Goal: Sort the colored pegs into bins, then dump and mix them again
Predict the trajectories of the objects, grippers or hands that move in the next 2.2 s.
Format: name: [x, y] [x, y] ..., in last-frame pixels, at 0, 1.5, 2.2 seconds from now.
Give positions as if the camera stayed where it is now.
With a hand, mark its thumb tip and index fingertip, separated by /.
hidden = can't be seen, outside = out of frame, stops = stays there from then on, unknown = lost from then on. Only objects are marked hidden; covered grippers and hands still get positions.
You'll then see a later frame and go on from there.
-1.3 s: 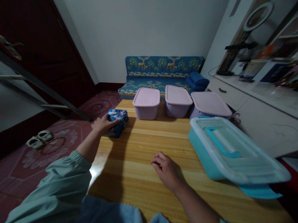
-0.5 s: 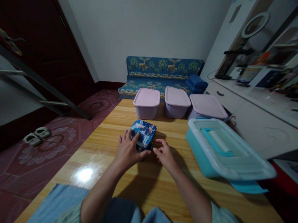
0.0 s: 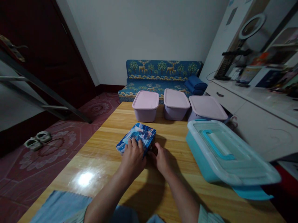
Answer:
blue patterned tin with hinged lid: [140, 139] [140, 147] [140, 145]
left hand: [142, 155]/[140, 141] [108, 141]/[108, 136] [119, 150]/[121, 150]
right hand: [151, 153]/[152, 147] [158, 147]/[159, 140] [155, 152]/[151, 149]

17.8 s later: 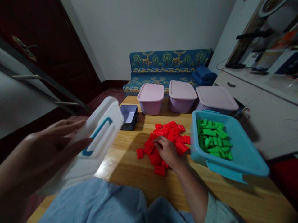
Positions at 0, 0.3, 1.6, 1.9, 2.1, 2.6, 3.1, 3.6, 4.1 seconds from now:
teal plastic bin: [221, 144] [221, 144] [222, 143] [212, 135] [201, 123] [146, 121] [140, 131] [147, 130] [150, 129]
clear lid with teal handle: [91, 144] [77, 167] [105, 154] stops
bunch of green pegs: [214, 139] [214, 139] [214, 139] [204, 131] [192, 121] [139, 120] [151, 137] [163, 144] [166, 144]
left hand: [93, 140]/[91, 127] [98, 161]/[103, 152] [200, 136]/[195, 132] [190, 128]/[186, 126] [173, 122]/[169, 119] [132, 117]/[124, 112] [145, 124]/[141, 121] [161, 126]/[156, 119] [161, 127]/[158, 119]

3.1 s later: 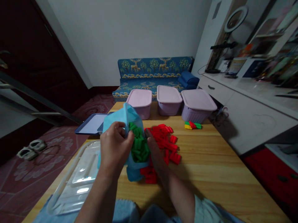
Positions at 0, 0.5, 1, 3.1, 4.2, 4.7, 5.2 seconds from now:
teal plastic bin: [123, 139] [132, 138] [135, 136] [152, 132] [160, 124] stops
bunch of green pegs: [138, 144] [151, 149] [154, 149] [150, 135] stops
left hand: [131, 131]/[127, 128] [147, 132]/[143, 125] [148, 132]/[145, 125] [127, 125]/[128, 120] [136, 134]/[137, 129] [170, 188]/[171, 163] [148, 151]/[149, 141]
right hand: [149, 138]/[146, 129] [152, 137]/[150, 131] [154, 137]/[153, 131] [176, 133]/[167, 133] [183, 130]/[176, 128] unknown

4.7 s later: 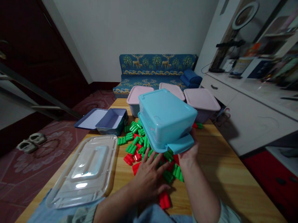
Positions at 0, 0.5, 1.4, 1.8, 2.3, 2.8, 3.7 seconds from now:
teal plastic bin: [163, 122] [164, 121] [167, 126] [154, 127] [198, 144] [230, 156] [231, 158]
left hand: [170, 187]/[171, 162] [148, 149]/[150, 139] [168, 166]/[166, 155] [159, 159]/[159, 152] [161, 158]/[161, 144] unknown

